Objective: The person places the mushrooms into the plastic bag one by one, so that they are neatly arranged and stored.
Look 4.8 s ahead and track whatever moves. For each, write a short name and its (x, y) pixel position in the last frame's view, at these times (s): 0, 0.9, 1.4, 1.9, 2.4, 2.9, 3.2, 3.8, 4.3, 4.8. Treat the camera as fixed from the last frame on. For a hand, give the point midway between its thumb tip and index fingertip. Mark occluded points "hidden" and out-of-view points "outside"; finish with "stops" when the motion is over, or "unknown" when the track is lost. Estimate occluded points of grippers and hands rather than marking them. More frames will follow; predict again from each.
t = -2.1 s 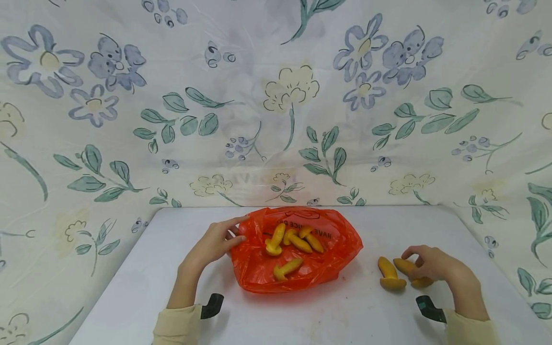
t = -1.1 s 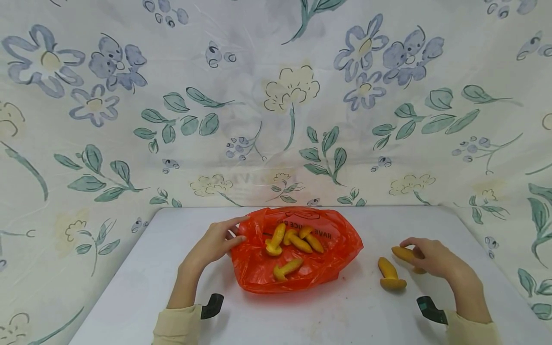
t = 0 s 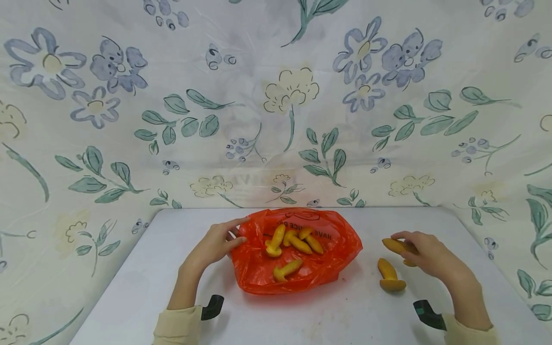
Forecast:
yellow mushroom with brown cap: (401, 250) (387, 251) (380, 253) (374, 256) (379, 249) (372, 228) (359, 219) (330, 221) (311, 231) (300, 236)
right hand: (379, 248) (364, 250) (359, 253) (350, 255) (357, 249) (352, 229) (340, 222) (310, 223) (291, 231) (278, 237)

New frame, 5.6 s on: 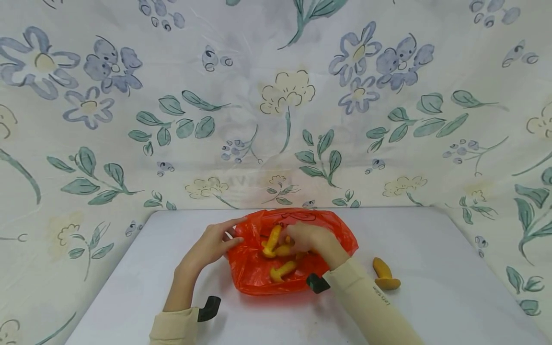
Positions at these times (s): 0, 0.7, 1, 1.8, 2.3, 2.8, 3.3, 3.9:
right hand: (269, 249) (271, 251) (273, 249) (271, 249) (276, 244) (286, 239) (302, 236) (330, 237)

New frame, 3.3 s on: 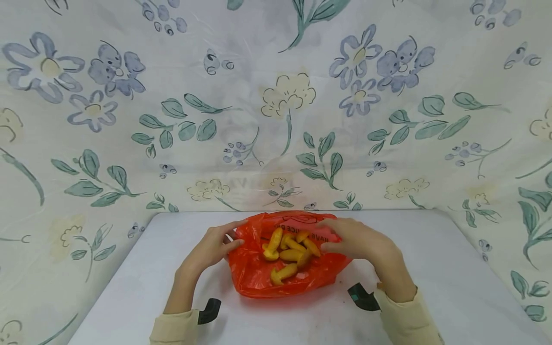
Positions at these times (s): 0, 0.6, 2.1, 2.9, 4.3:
right hand: (302, 238) (330, 239) (356, 258) (360, 262) (361, 270)

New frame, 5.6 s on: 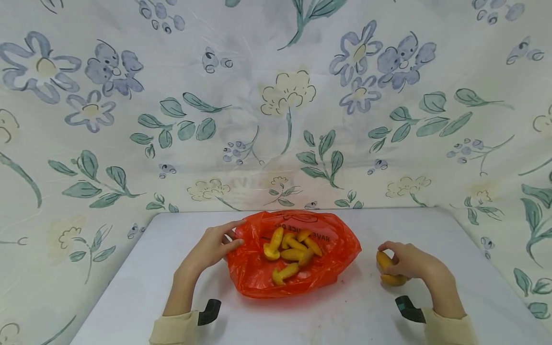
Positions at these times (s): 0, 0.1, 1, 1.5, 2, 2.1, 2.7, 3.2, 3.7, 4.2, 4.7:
yellow mushroom with brown cap: (390, 269) (390, 268) (395, 256) (403, 251) (399, 245) (399, 240) (385, 224) (362, 212) (343, 213) (323, 222) (309, 235)
right hand: (364, 261) (364, 260) (371, 249) (379, 244) (374, 238) (373, 234) (358, 218) (338, 209) (318, 212) (300, 221) (286, 233)

